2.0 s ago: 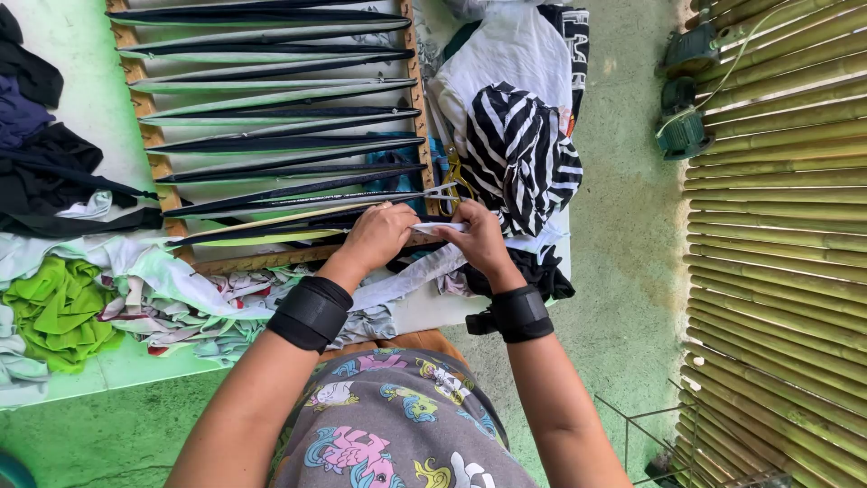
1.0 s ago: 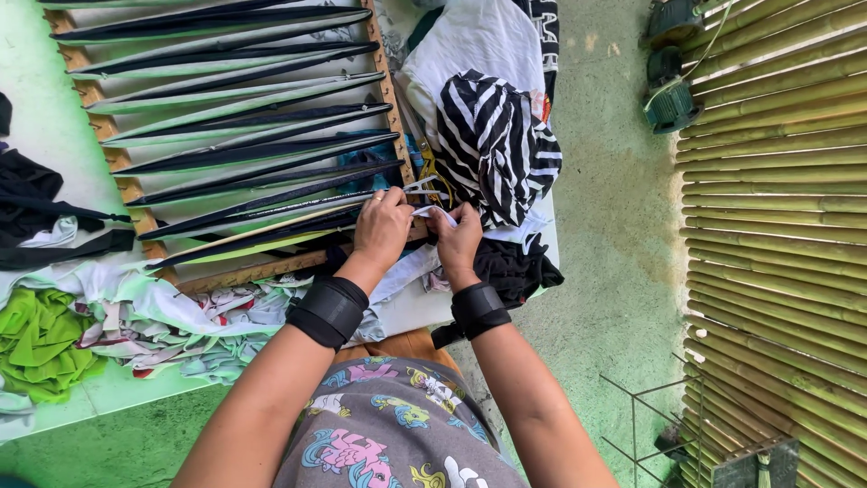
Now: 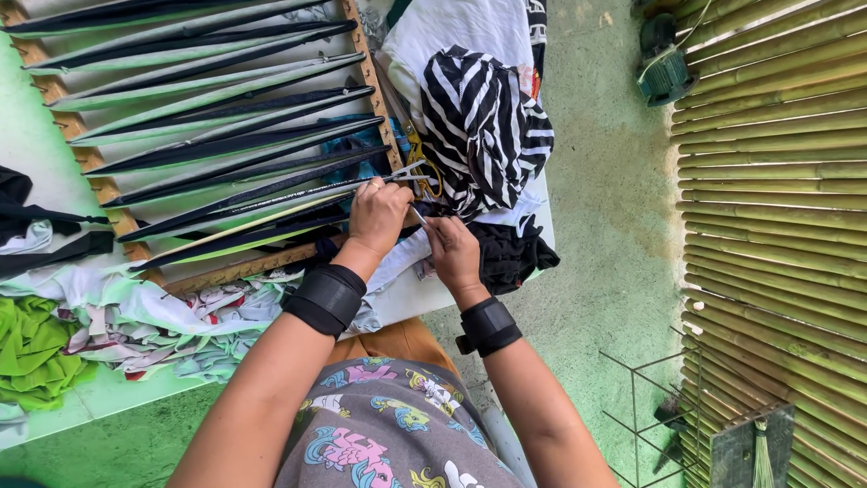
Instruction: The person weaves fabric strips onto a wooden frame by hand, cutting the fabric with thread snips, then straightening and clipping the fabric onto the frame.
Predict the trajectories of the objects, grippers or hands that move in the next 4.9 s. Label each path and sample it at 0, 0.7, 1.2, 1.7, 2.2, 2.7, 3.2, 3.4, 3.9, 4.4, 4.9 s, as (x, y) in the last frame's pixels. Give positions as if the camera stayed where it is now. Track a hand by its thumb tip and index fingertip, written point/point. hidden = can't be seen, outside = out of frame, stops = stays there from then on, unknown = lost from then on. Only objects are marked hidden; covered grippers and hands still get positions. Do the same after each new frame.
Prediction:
white clothespin: (409, 172) (409, 172) (409, 172) (409, 172) (409, 172) (416, 182) (422, 223) (419, 239) (415, 235) (410, 227) (402, 245)
long white fabric strip: (400, 260) (397, 261) (325, 291) (399, 260) (394, 262) (396, 259) (384, 265) (379, 272) (375, 273) (375, 272) (364, 280)
left hand: (404, 200)/(405, 203) (402, 232)/(388, 244) (401, 237)/(397, 235) (393, 226)/(389, 226) (395, 206)/(385, 200) (385, 205)/(389, 191) (396, 210)/(391, 215) (392, 222)/(393, 216) (389, 225)/(389, 217) (386, 215)/(390, 213) (382, 222)/(393, 210)
right hand: (426, 227)/(429, 222) (407, 245)/(403, 235) (404, 261)/(403, 257) (409, 228)/(405, 220) (421, 220)/(413, 204) (435, 193)/(434, 180) (423, 236)/(433, 230) (414, 250)/(426, 247) (415, 249)/(429, 243) (406, 239)/(423, 226) (400, 255)/(416, 246)

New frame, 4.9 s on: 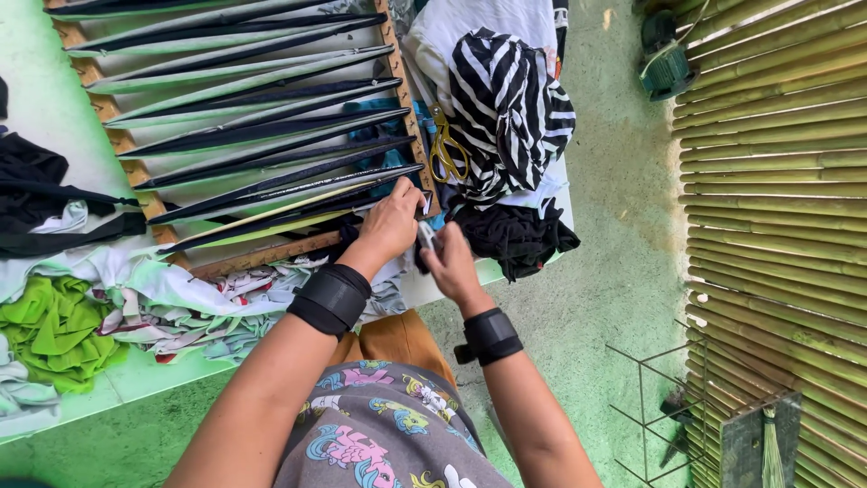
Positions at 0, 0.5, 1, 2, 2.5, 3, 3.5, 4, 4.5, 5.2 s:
white clothespin: (428, 239) (430, 226) (423, 222) (401, 261) stops
long white fabric strip: (390, 274) (388, 270) (374, 275) (161, 313) outside (164, 259) (264, 242) (91, 232) (239, 275) (76, 291)
long navy fabric strip: (345, 236) (345, 236) (343, 233) (285, 250) (293, 217) (350, 234) (348, 243) (342, 245) (335, 230) (327, 181)
left hand: (409, 217)/(419, 205) (409, 216)/(418, 204) (414, 211)/(418, 206) (190, 253)/(180, 233) (283, 132)/(267, 116) (319, 228)/(322, 226) (326, 272)/(321, 247) (319, 257)/(329, 242) (317, 231)/(318, 227) (308, 198)/(295, 181)
right hand: (424, 250)/(441, 241) (430, 238)/(445, 232) (412, 242)/(440, 216) (426, 219)/(424, 202) (331, 174)/(341, 149) (393, 226)/(395, 204) (399, 249)/(399, 239) (377, 180)/(382, 180) (365, 243)/(358, 225) (353, 216)/(369, 218)

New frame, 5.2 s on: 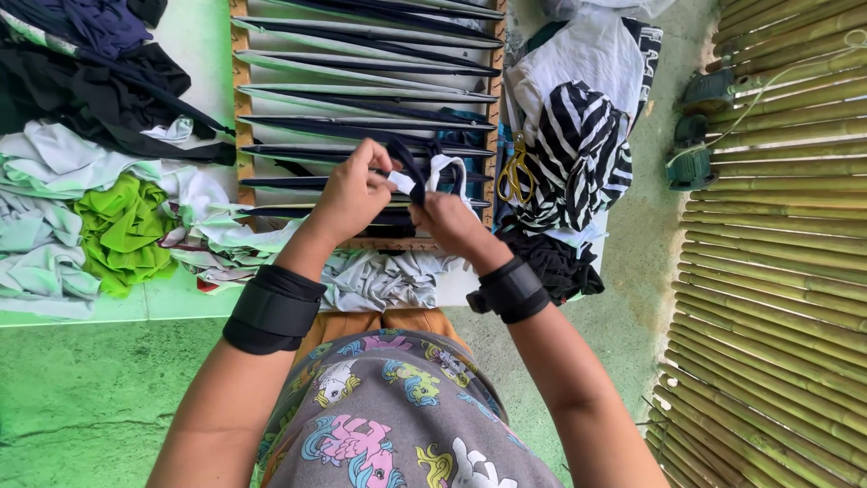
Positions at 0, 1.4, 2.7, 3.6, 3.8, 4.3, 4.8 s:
long white fabric strip: (404, 182) (346, 204) (309, 235) stops
long navy fabric strip: (410, 174) (406, 188) (492, 140) (461, 154) (452, 155) (444, 160) (454, 154)
left hand: (393, 183)/(386, 165) (401, 216)/(396, 193) (380, 230)/(373, 229) (389, 231)/(385, 215) (390, 228)/(388, 223) (389, 210)/(381, 206) (425, 193)/(420, 192)
right hand: (412, 212)/(424, 217) (397, 227)/(399, 166) (582, 137)/(583, 117) (483, 154)/(491, 117) (443, 201)/(443, 162) (505, 139)/(498, 145) (410, 222)/(398, 175)

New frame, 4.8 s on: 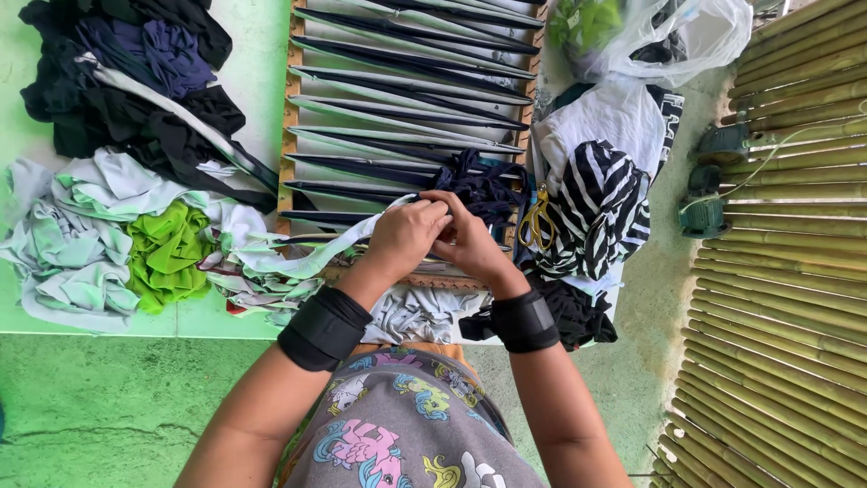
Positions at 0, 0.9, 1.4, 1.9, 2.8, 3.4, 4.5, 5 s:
long navy fabric strip: (477, 186) (480, 182) (473, 192) (479, 186) (488, 186) (496, 179) (477, 182) (501, 187)
left hand: (446, 219)/(442, 218) (475, 214)/(468, 212) (392, 228)/(387, 225) (455, 233)/(446, 203) (489, 218)/(477, 212) (418, 222)/(413, 219) (495, 204)/(478, 204) (394, 219)/(390, 219)
right hand: (430, 245)/(423, 200) (456, 226)/(456, 203) (533, 194)/(524, 208) (499, 201)/(482, 201) (440, 221)/(438, 203) (556, 165)/(550, 167) (444, 222)/(445, 204) (582, 169)/(574, 166)

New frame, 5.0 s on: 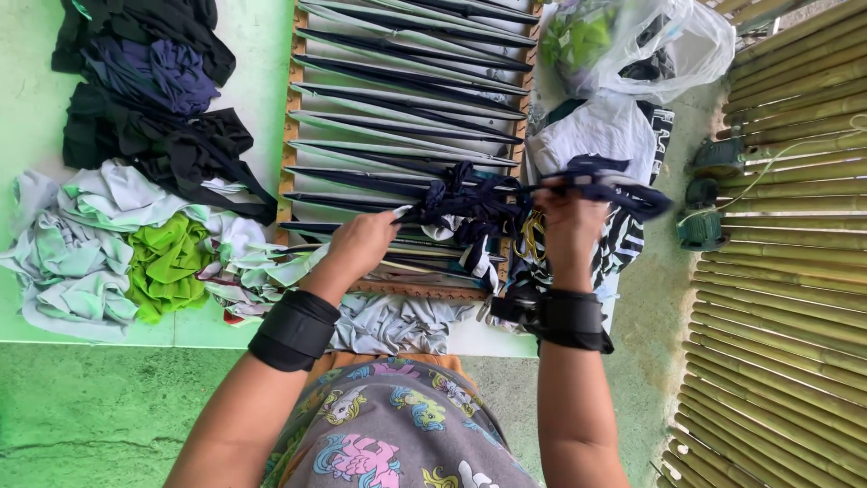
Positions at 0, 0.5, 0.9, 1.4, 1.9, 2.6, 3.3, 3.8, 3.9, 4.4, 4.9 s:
long white fabric strip: (309, 259) (309, 259) (309, 259) (309, 259) (309, 259) (309, 259) (409, 197) (427, 196) (438, 198) (442, 187) (459, 160)
long navy fabric strip: (501, 198) (483, 203) (549, 191) (496, 190) (417, 159) (446, 167) (182, 112) (208, 136) stops
left hand: (397, 229)/(392, 228) (469, 230)/(468, 189) (394, 232)/(390, 230) (480, 211)/(489, 165) (400, 128)/(402, 112) (444, 190)/(439, 143) (214, 166)/(165, 137) (439, 256)/(422, 222) (438, 241)/(418, 216) (481, 252)/(473, 222) (485, 185)/(509, 151)
right hand: (580, 180)/(572, 177) (512, 200)/(504, 208) (641, 159)/(625, 149) (441, 218)/(434, 195) (472, 231)/(497, 160) (484, 185)/(497, 153) (475, 230)/(488, 229) (499, 219)/(514, 211) (505, 213)/(520, 202) (491, 195)/(484, 162) (494, 203)/(478, 199)

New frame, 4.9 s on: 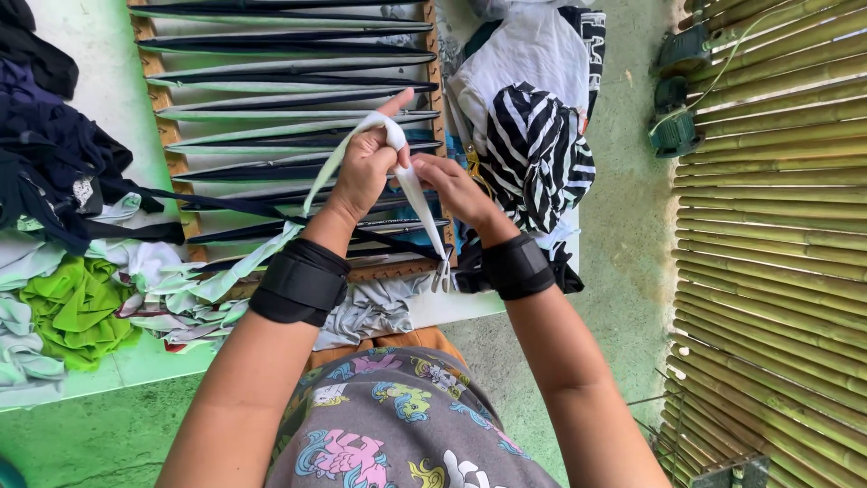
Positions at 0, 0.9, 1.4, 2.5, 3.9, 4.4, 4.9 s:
long white fabric strip: (366, 125) (387, 144) (392, 147) (351, 0) outside outside outside
long navy fabric strip: (68, 169) (278, 146) (260, 155) (347, 22) outside outside outside
left hand: (396, 150)/(412, 105) (362, 150)/(351, 148) (385, 135)/(390, 111) outside outside outside (296, 85)/(287, 63)
right hand: (416, 166)/(399, 165) (406, 169)/(387, 146) (411, 173)/(403, 159) (396, 108)/(393, 82) (411, 50)/(415, 4) outside outside

